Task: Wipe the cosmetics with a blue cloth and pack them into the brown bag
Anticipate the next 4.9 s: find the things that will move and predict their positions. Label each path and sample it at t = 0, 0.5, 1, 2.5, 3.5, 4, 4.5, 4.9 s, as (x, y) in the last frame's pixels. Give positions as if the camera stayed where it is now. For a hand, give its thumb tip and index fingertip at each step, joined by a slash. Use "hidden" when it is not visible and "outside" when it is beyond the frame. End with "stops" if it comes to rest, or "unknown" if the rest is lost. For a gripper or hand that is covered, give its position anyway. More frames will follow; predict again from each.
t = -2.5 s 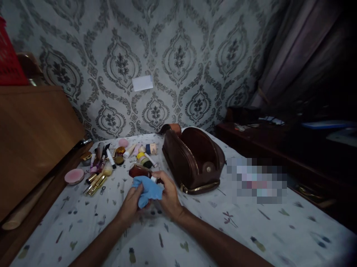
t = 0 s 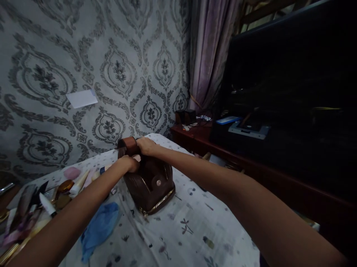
blue cloth: (100, 227) (100, 227) (100, 227) (62, 236) (61, 230) (51, 232) (75, 244) (74, 245)
small jar with yellow lid: (93, 188) (93, 188) (93, 188) (93, 188) (93, 188) (82, 208) (93, 227) (89, 233)
left hand: (136, 175)/(136, 171) (138, 173)/(140, 169) (139, 159)/(139, 163) (63, 224)/(64, 235) (55, 223)/(62, 218) (43, 224)/(55, 216) (76, 229)/(86, 221) (75, 224)/(76, 235)
right hand: (139, 150)/(138, 147) (135, 152)/(136, 148) (134, 150)/(136, 146) (95, 200)/(97, 189) (90, 204)/(87, 194) (78, 219)/(74, 206) (81, 244)/(85, 229) (86, 247)/(79, 225)

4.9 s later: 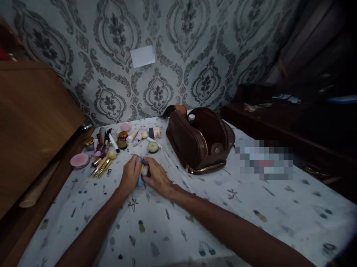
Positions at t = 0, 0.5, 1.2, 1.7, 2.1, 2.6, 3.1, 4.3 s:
left hand: (141, 159)/(140, 166) (136, 156)/(136, 163) (140, 160)/(141, 165) (140, 160)/(141, 163) (138, 158)/(139, 164) (146, 166)/(144, 159) (133, 156)/(136, 164) (142, 162)/(144, 158)
right hand: (145, 176)/(141, 161) (141, 175)/(140, 165) (145, 157)/(148, 164) (142, 161)/(146, 167) (141, 166)/(143, 160) (146, 157)/(146, 165) (141, 169)/(142, 161) (147, 155)/(145, 163)

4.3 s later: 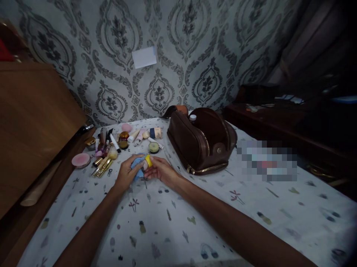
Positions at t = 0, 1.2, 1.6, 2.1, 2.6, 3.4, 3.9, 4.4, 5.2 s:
blue cloth: (138, 167) (141, 165) (139, 168) (144, 169) (141, 173) (137, 178) (146, 168) (164, 166) (170, 156)
small jar with yellow lid: (147, 162) (149, 163) (148, 161) (150, 163) (144, 164) (143, 167) (153, 155) (172, 149) (187, 150)
left hand: (143, 162)/(144, 157) (148, 168)/(147, 159) (146, 164)/(145, 158) (148, 168)/(149, 156) unknown
right hand: (148, 155)/(146, 163) (148, 154)/(150, 163) (147, 159)/(149, 160) (151, 156)/(151, 161) (142, 171)/(141, 160) (141, 175)/(141, 161) (146, 160)/(154, 153) (164, 158)/(169, 145) (182, 157)/(185, 147)

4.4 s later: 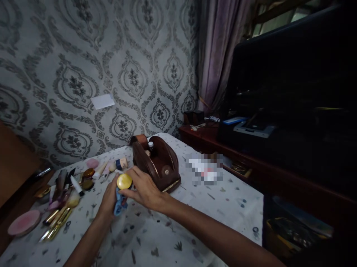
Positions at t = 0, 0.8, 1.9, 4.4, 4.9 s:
blue cloth: (118, 202) (122, 190) (139, 182) (139, 185) (141, 185)
small jar with yellow lid: (124, 182) (134, 182) (151, 158) (150, 159) (142, 162)
left hand: (122, 174)/(123, 185) (128, 169)/(127, 181) (140, 176)/(146, 167) (139, 179)/(145, 166) (139, 183)/(143, 166)
right hand: (117, 194)/(122, 179) (130, 189)/(133, 179) (146, 162)/(149, 156) (146, 160)/(150, 158) (143, 153)/(139, 155)

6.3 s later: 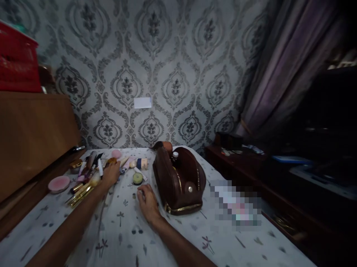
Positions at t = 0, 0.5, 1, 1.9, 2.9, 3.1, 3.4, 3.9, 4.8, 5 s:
blue cloth: hidden hidden (122, 193) (116, 190) (113, 185) (114, 185) (115, 184) (117, 184) (129, 190) (112, 193)
cream tube with white cap: (123, 162) (122, 165) (130, 196) (130, 193) (127, 192) (132, 196) (129, 196) (125, 198) (127, 200) (123, 200)
left hand: (118, 170)/(120, 164) (121, 173)/(120, 167) (126, 183)/(126, 182) (116, 180)/(115, 183) (114, 177)/(117, 181) (130, 189)/(131, 189) (123, 191)/(123, 192) (118, 187)/(121, 185) (125, 194)/(128, 193) (119, 191)/(117, 196)
right hand: (140, 193)/(137, 191) (140, 191)/(137, 191) (135, 196)/(133, 195) (135, 200)/(132, 189) (133, 199)/(135, 190) (131, 201)/(134, 193) (130, 201)/(133, 190) (130, 202)/(132, 193) (128, 202)/(131, 196) (128, 202)/(130, 195)

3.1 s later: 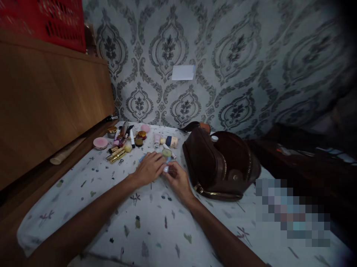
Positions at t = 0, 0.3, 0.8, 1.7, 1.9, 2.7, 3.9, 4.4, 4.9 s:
blue cloth: (147, 154) (148, 154) (150, 153) (161, 162) (145, 161) (145, 159) (156, 162) stops
cream tube with white cap: (164, 168) (159, 167) (156, 168) (159, 170) (154, 169) (157, 161) (164, 168) (166, 161) (167, 163)
left hand: (163, 161)/(163, 162) (155, 161)/(154, 162) (151, 156)/(153, 156) (157, 164)/(160, 165) (151, 161)/(148, 165) (145, 149)/(146, 149) (161, 160)/(160, 162) (160, 163)/(159, 153) (159, 163)/(159, 157)
right hand: (163, 172)/(165, 166) (162, 172)/(164, 163) (161, 173)/(162, 165) (161, 172)/(162, 167) (161, 172)/(162, 167) (164, 166)/(166, 166) (173, 163)/(173, 164) (179, 159)/(177, 160) (176, 160)/(176, 160)

